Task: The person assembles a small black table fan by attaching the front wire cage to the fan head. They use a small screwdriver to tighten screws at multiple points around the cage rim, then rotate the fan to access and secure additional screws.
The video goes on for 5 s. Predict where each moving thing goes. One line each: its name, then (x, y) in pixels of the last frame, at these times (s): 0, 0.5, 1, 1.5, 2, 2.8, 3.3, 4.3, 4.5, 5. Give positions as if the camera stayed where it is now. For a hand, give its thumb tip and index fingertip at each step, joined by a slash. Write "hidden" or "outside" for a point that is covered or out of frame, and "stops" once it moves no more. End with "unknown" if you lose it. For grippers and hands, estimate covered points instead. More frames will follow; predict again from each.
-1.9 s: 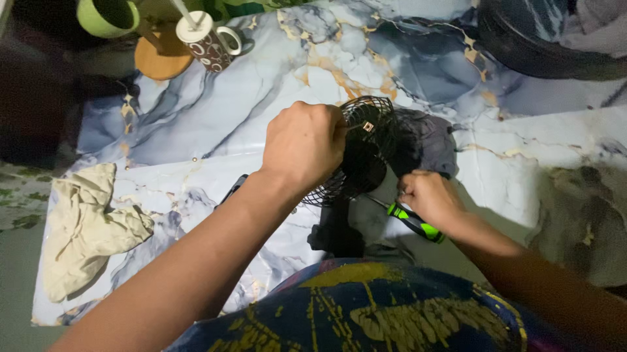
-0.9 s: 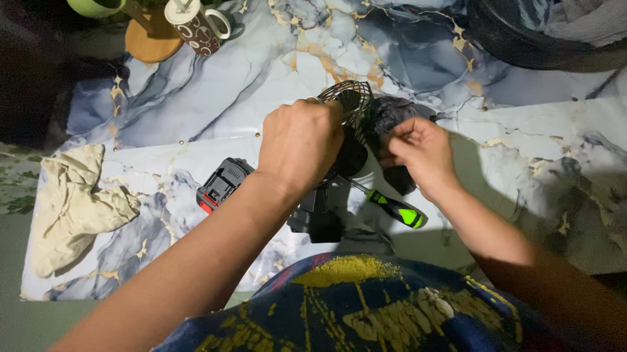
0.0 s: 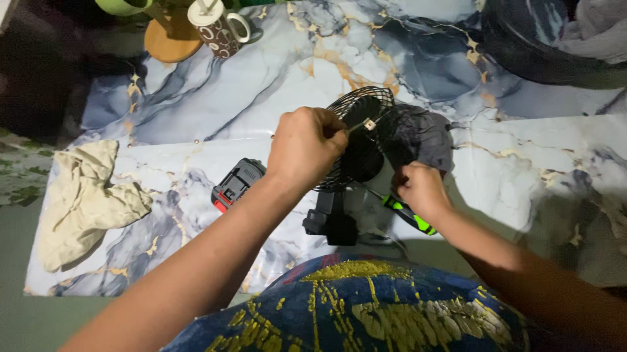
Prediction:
metal tweezers: (356, 127) (369, 128) (361, 113) (374, 117) (387, 132) (449, 132) (420, 147) (415, 146) (413, 147) (413, 152)
small square metal clip: (369, 124) (383, 126) (409, 126) (405, 125) hidden hidden (386, 123) (396, 123) (397, 125) (397, 132)
left hand: (342, 135)/(342, 128) (350, 136)/(353, 130) (346, 118)/(346, 118) (362, 123)/(358, 123) (385, 119)/(392, 129) (368, 109)/(372, 115) (380, 117)/(381, 127) (391, 116)/(381, 120) (393, 118)/(383, 123) (393, 122)/(384, 125)
right hand: (401, 188)/(400, 181) (402, 139)/(400, 127) (416, 126)/(411, 117) (411, 131)/(411, 121) (403, 136)/(401, 123) (467, 107)/(464, 110) (425, 159)/(425, 142) (420, 164)/(420, 151) (414, 162)/(412, 154) (412, 162)/(412, 166)

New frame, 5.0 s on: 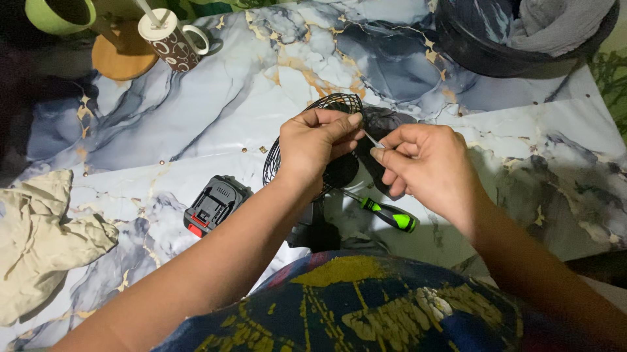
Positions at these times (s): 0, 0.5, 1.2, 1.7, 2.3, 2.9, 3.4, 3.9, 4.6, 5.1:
small black table fan with wire cage: (335, 168) (335, 168) (335, 168) (337, 142) (335, 145) (333, 144) (327, 145) (327, 169) stops
metal tweezers: (376, 143) (381, 139) (376, 142) (382, 144) (383, 143) (387, 142) (389, 134) (405, 149) (389, 137) (392, 141)
small square metal clip: (361, 125) (366, 125) (362, 134) (371, 136) (373, 136) (377, 136) (380, 131) (371, 136) (369, 129) (370, 130)
left hand: (355, 116)/(348, 120) (344, 123)/(345, 120) (355, 133)/(355, 128) (349, 159)/(328, 140) (344, 163)/(331, 138) (349, 165)/(335, 143) (353, 166)/(339, 144) (365, 147)/(364, 125) (362, 127)/(365, 121) (362, 128)/(366, 124)
right hand: (376, 153)/(377, 157) (388, 150)/(388, 154) (382, 156)/(385, 159) (388, 152)/(392, 159) (392, 150)/(399, 157) (393, 147)/(405, 157) (399, 137)/(407, 150) (391, 145)/(402, 157) (394, 155)/(399, 149) (405, 156)/(403, 147)

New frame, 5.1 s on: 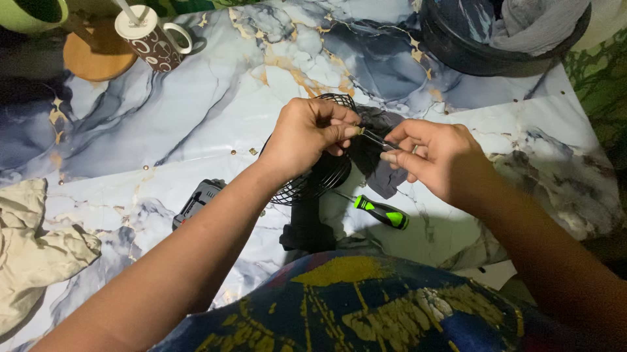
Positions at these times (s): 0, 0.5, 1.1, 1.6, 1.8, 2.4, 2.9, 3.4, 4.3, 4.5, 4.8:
small black table fan with wire cage: (319, 170) (319, 170) (319, 170) (327, 146) (322, 146) (316, 146) (320, 145) (321, 146) (314, 147) (310, 148) (304, 150)
metal tweezers: (382, 142) (401, 161) (380, 143) (412, 138) (410, 131) (410, 114) (412, 120) (413, 115) (406, 109) (400, 107) (395, 104)
left hand: (353, 129)/(356, 125) (358, 138)/(356, 129) (335, 126)/(343, 110) (340, 154)/(321, 135) (346, 163)/(325, 133) (344, 163)/(320, 144) (344, 164)/(320, 141) (348, 157)/(322, 141) (346, 157)/(318, 131) (347, 159)/(321, 133) (350, 161)/(321, 136)
right hand: (395, 156)/(393, 147) (389, 155)/(388, 164) (386, 149)/(391, 159) (386, 133)/(393, 144) (387, 133)/(394, 141) (382, 125)/(391, 132) (385, 130)/(394, 136) (384, 124)/(392, 132) (380, 122)/(388, 128) stops

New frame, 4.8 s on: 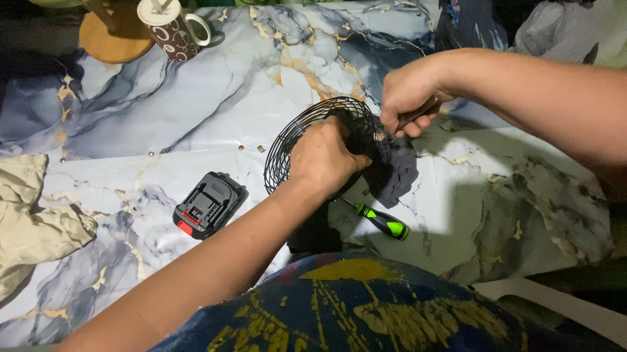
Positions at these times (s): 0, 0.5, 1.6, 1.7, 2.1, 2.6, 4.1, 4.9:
metal tweezers: (413, 114) (415, 112) (409, 107) (409, 106) (413, 104) (421, 119) (422, 143) (431, 157)
small square metal clip: (378, 136) (384, 135) (389, 136) (389, 136) (391, 138) hidden hidden hidden
left hand: (366, 165)/(339, 137) (376, 168)/(345, 142) (380, 167)/(350, 137) (381, 167)/(350, 138) (380, 168)/(351, 139) (372, 169)/(343, 141) (365, 166)/(340, 140) (308, 144)/(304, 138)
right hand: (393, 133)/(402, 134) (397, 133)/(405, 133) (398, 133)/(405, 132) (400, 133)/(404, 132) (400, 133)/(405, 131) (396, 130)/(401, 139) (393, 136)/(395, 146) (411, 137)/(407, 146)

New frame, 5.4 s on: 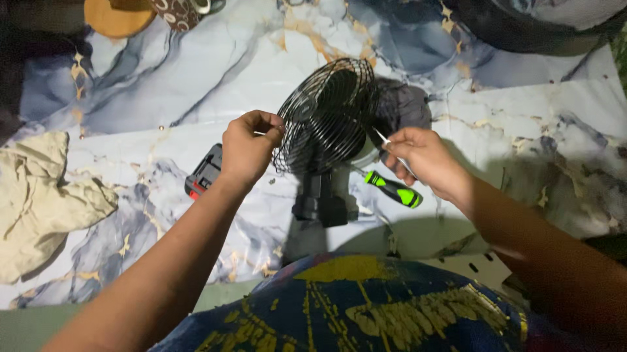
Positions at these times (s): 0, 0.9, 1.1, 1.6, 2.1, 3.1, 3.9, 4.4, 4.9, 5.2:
small black table fan with wire cage: (325, 121) (325, 121) (325, 121) (325, 121) (322, 123) (398, 99) (360, 121) (357, 133) (383, 139) (384, 141)
metal tweezers: (394, 152) (406, 119) (411, 117) (426, 115) (383, 91) hidden hidden hidden hidden hidden
small square metal clip: (265, 118) (265, 118) (265, 118) hidden hidden (304, 27) (291, 107) hidden hidden hidden
left hand: (278, 129)/(279, 128) (275, 165)/(275, 162) (255, 126)/(263, 120) (269, 120)/(272, 117) (272, 126)/(280, 128) (292, 26)/(306, 32) (283, 108)/(295, 109) (272, 128)/(275, 134) (299, 130)/(306, 138) (309, 137)/(315, 140)
right hand: (390, 146)/(386, 150) (398, 129)/(400, 132) (402, 123)/(404, 128) (425, 129)/(417, 125) (356, 97)/(364, 112) (467, 108)/(433, 104) (402, 91)/(406, 108) (402, 101)/(406, 121) (441, 116)/(427, 121) (444, 116)/(427, 122)

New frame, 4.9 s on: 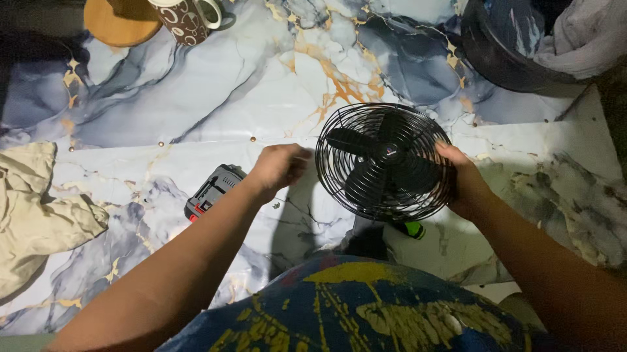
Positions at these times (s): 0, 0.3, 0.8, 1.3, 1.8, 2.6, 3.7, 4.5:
small black table fan with wire cage: (384, 162) (385, 164) (380, 163) (379, 163) (372, 163) (385, 160) (329, 141) (322, 134)
left hand: (301, 150)/(307, 158) (310, 157)/(316, 160) (306, 156)/(317, 161) (311, 160)/(324, 155) (303, 155)/(314, 159) (308, 161)/(321, 161) (249, 130)/(254, 121) (303, 117)/(304, 112)
right hand: (440, 143)/(426, 147) (443, 144)/(427, 149) (437, 144)/(418, 147) (438, 142)/(419, 147) (426, 138)/(420, 158) (441, 139)/(421, 140) (363, 108)/(378, 129) (341, 99)/(354, 119)

